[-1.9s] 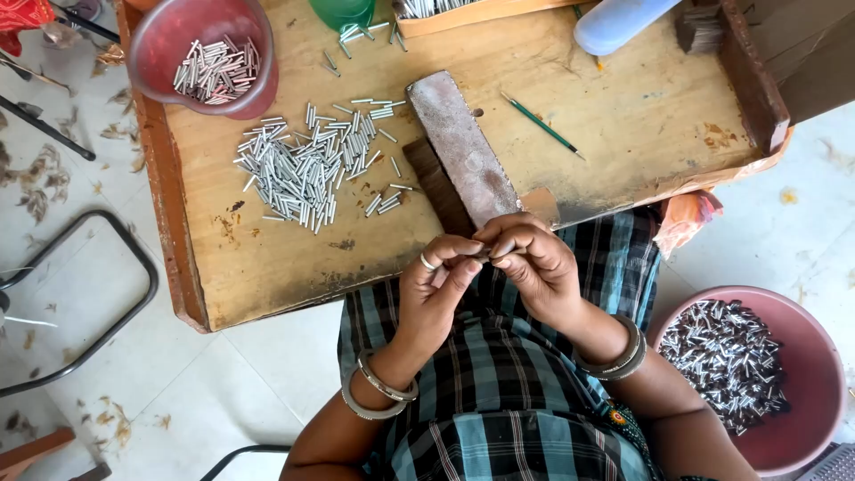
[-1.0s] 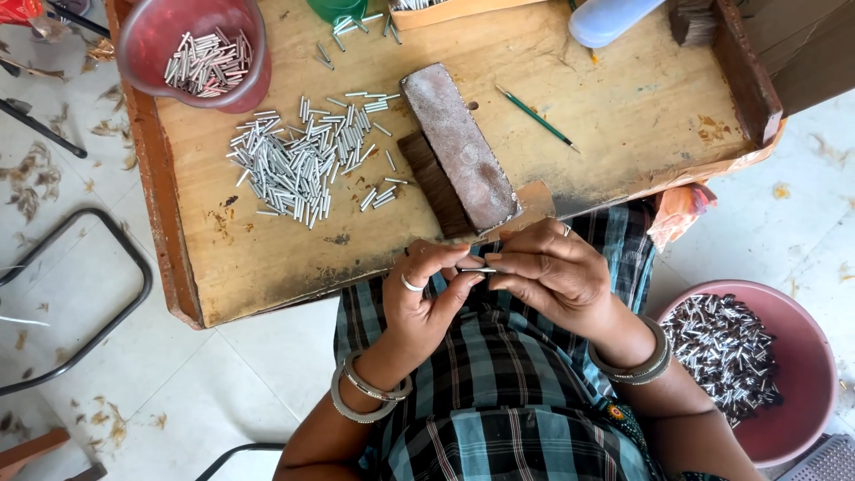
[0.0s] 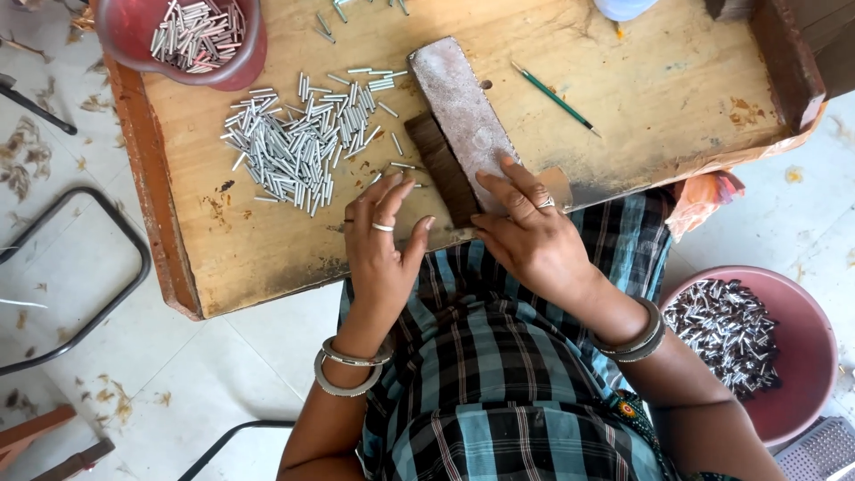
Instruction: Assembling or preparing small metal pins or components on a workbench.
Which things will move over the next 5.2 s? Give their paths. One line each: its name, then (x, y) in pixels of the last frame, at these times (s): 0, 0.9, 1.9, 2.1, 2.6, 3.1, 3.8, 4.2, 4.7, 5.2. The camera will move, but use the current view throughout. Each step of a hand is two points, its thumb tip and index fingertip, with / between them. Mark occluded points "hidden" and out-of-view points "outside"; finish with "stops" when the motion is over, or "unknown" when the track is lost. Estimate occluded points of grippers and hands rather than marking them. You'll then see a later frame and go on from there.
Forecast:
small silver metal ferrule: hidden hidden hidden hidden (475, 237) (475, 249) (485, 265) (489, 266) hidden hidden
tuft of brown bristles: hidden (473, 223) (489, 231) (487, 229) (485, 237) (459, 248) (467, 264) (470, 266) hidden hidden
left hand: (429, 216)/(411, 181) (460, 231)/(442, 164) (478, 238)/(478, 234) (372, 171)/(367, 160) (468, 245)/(472, 233) (468, 254)/(466, 233) (478, 270)/(460, 230) (479, 272)/(460, 226) (437, 232)/(412, 176) (451, 235)/(429, 179)
right hand: (481, 234)/(480, 218) (488, 231)/(495, 221) (489, 242)/(496, 236) (491, 235)/(497, 229) (493, 239)/(493, 235) (492, 258)/(490, 248) (498, 281)/(497, 263) (500, 281)/(501, 258) (468, 224)/(473, 206) (472, 217)/(461, 189)

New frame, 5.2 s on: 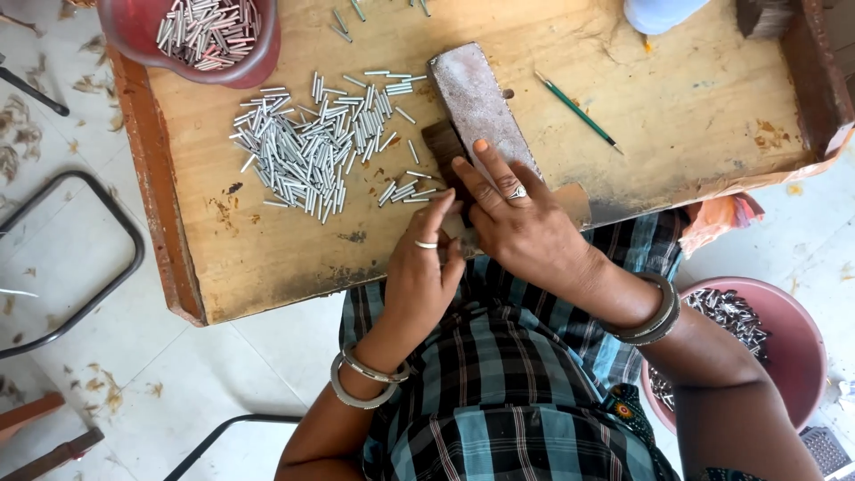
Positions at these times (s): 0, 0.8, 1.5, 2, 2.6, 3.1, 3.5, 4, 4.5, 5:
small silver metal ferrule: hidden hidden hidden hidden (493, 253) (491, 275) (499, 282) (506, 287) hidden hidden
tuft of brown bristles: hidden (502, 268) (486, 249) (500, 238) (507, 255) (491, 269) (478, 281) (487, 285) hidden hidden
left hand: (460, 241)/(440, 185) (498, 282)/(509, 248) (473, 250)/(480, 251) (363, 137)/(351, 134) (485, 264)/(490, 251) (485, 274)/(483, 264) (489, 284)/(478, 258) (492, 291)/(478, 249) (447, 243)/(435, 182) (459, 237)/(447, 184)
right hand: (482, 224)/(473, 195) (513, 277)/(507, 264) (491, 255)/(496, 249) (505, 235)/(512, 225) (511, 259)/(513, 255) (504, 293)/(506, 273) (517, 300)/(520, 277) (510, 308)/(513, 280) (486, 229)/(490, 221) (480, 237)/(464, 189)

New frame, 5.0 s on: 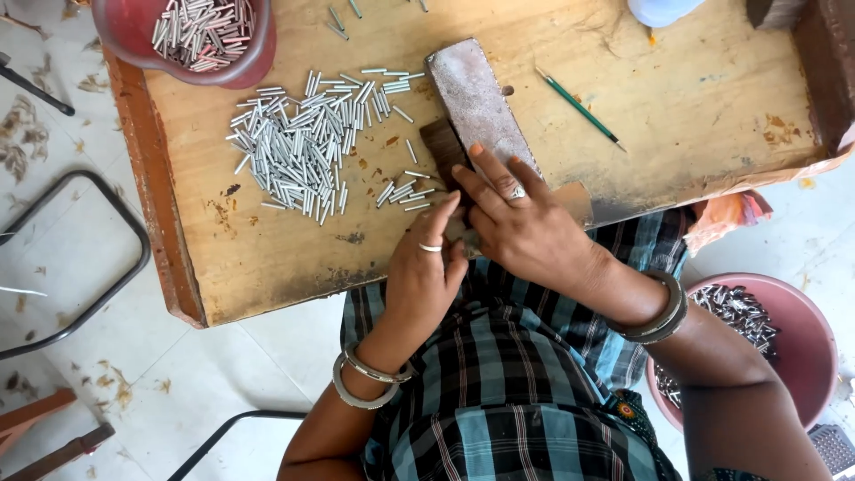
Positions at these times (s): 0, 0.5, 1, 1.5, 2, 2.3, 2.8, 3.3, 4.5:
small silver metal ferrule: hidden hidden hidden hidden hidden (491, 263) (492, 276) (503, 286) hidden
tuft of brown bristles: hidden (487, 237) (498, 266) (482, 253) (485, 252) (501, 261) (476, 275) (482, 286) hidden
left hand: (460, 240)/(447, 188) (476, 240)/(459, 179) (488, 271)/(491, 262) (463, 248)/(453, 231) (360, 196)/(353, 192) (482, 270)/(488, 259) (483, 275)/(485, 261) (493, 286)/(482, 261) (462, 242)/(435, 190)
right hand: (481, 240)/(465, 193) (506, 241)/(509, 230) (509, 303)/(504, 252) (495, 262)/(498, 258) (498, 259)/(503, 251) (514, 265)/(511, 260) (508, 287)/(508, 276) (514, 306)/(519, 278) (488, 239)/(496, 217)

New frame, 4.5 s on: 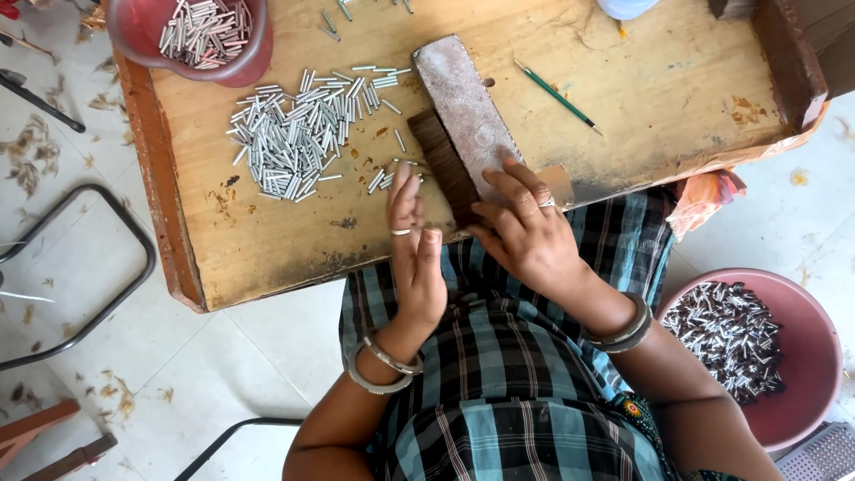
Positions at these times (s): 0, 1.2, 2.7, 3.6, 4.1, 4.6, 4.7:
small silver metal ferrule: hidden hidden hidden (479, 261) (492, 278) (491, 288) (488, 286)
tuft of brown bristles: hidden (473, 224) (470, 240) (471, 262) (472, 277) hidden hidden
left hand: (448, 226)/(422, 178) (458, 229)/(442, 169) (403, 208)/(397, 205) (476, 263)/(470, 250) (485, 282)/(473, 255) (479, 294)/(461, 264) (478, 290)/(464, 259)
right hand: (476, 228)/(482, 206) (495, 227)/(498, 218) (480, 242)/(482, 234) (497, 275)/(496, 261) (502, 294)/(502, 274) (504, 296)/(504, 280) (496, 298)/(498, 283)

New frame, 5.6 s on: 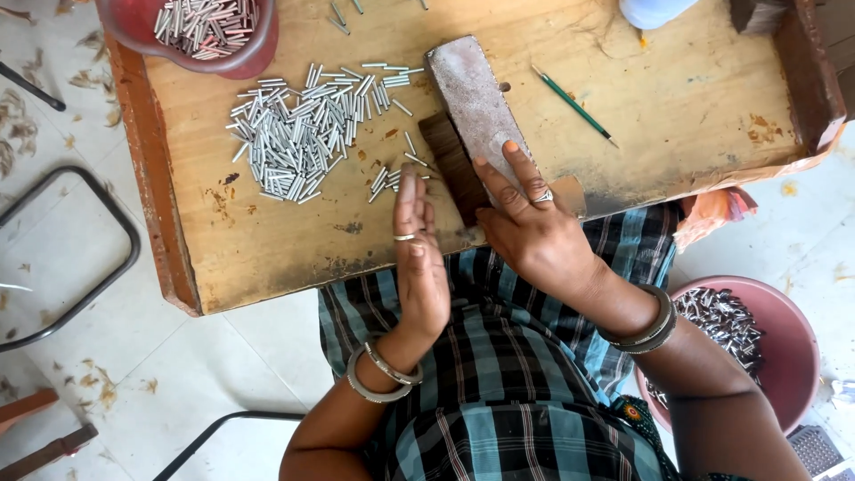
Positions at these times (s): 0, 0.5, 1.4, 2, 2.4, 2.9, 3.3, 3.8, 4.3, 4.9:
small silver metal ferrule: hidden hidden hidden hidden hidden (482, 249) (488, 271) (495, 276) (497, 274) hidden
tuft of brown bristles: hidden hidden (504, 257) (466, 249) (474, 243) (492, 248) (485, 259) (475, 274) (479, 273) hidden
left hand: (417, 244)/(404, 171) (479, 238)/(468, 172) (489, 258)/(488, 248) (454, 244)/(448, 228) (349, 200)/(341, 198) (477, 259)/(481, 241) (482, 270)/(481, 259) (483, 279)/(474, 257) (484, 275)/(471, 248) (409, 244)/(398, 174)
right hand: (488, 223)/(485, 212) (489, 236)/(476, 197) (513, 275)/(484, 248) (483, 247)/(484, 242) (482, 245)/(486, 239) (500, 255)/(503, 249) (505, 280)/(504, 271) (509, 298)/(514, 268) (503, 289)/(507, 271) (488, 224)/(491, 217)

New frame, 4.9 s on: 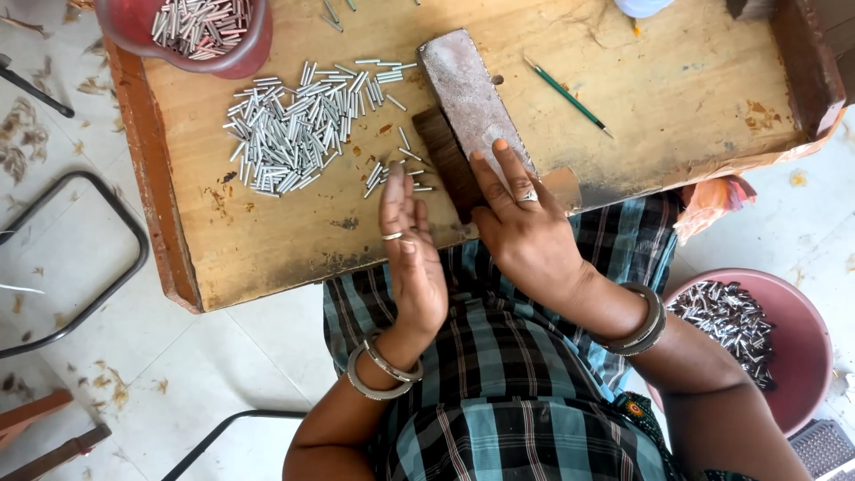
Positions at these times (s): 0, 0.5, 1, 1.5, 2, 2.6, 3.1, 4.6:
small silver metal ferrule: hidden hidden hidden hidden hidden hidden (434, 237) (491, 276)
tuft of brown bristles: hidden hidden (487, 236) (486, 254) (482, 248) (478, 250) (482, 244) (471, 276)
left hand: (406, 241)/(392, 172) (467, 231)/(453, 167) (476, 236)/(456, 167) (475, 258)/(479, 252) (468, 249)/(467, 240) (323, 189)/(312, 191) (428, 236)/(433, 231) (481, 279)/(467, 250)
right hand: (485, 219)/(488, 212) (481, 235)/(464, 197) (512, 238)/(511, 225) (494, 293)/(487, 240) (488, 257)/(493, 251) (488, 252)/(495, 244) (497, 249)/(497, 245) (506, 296)/(507, 265)

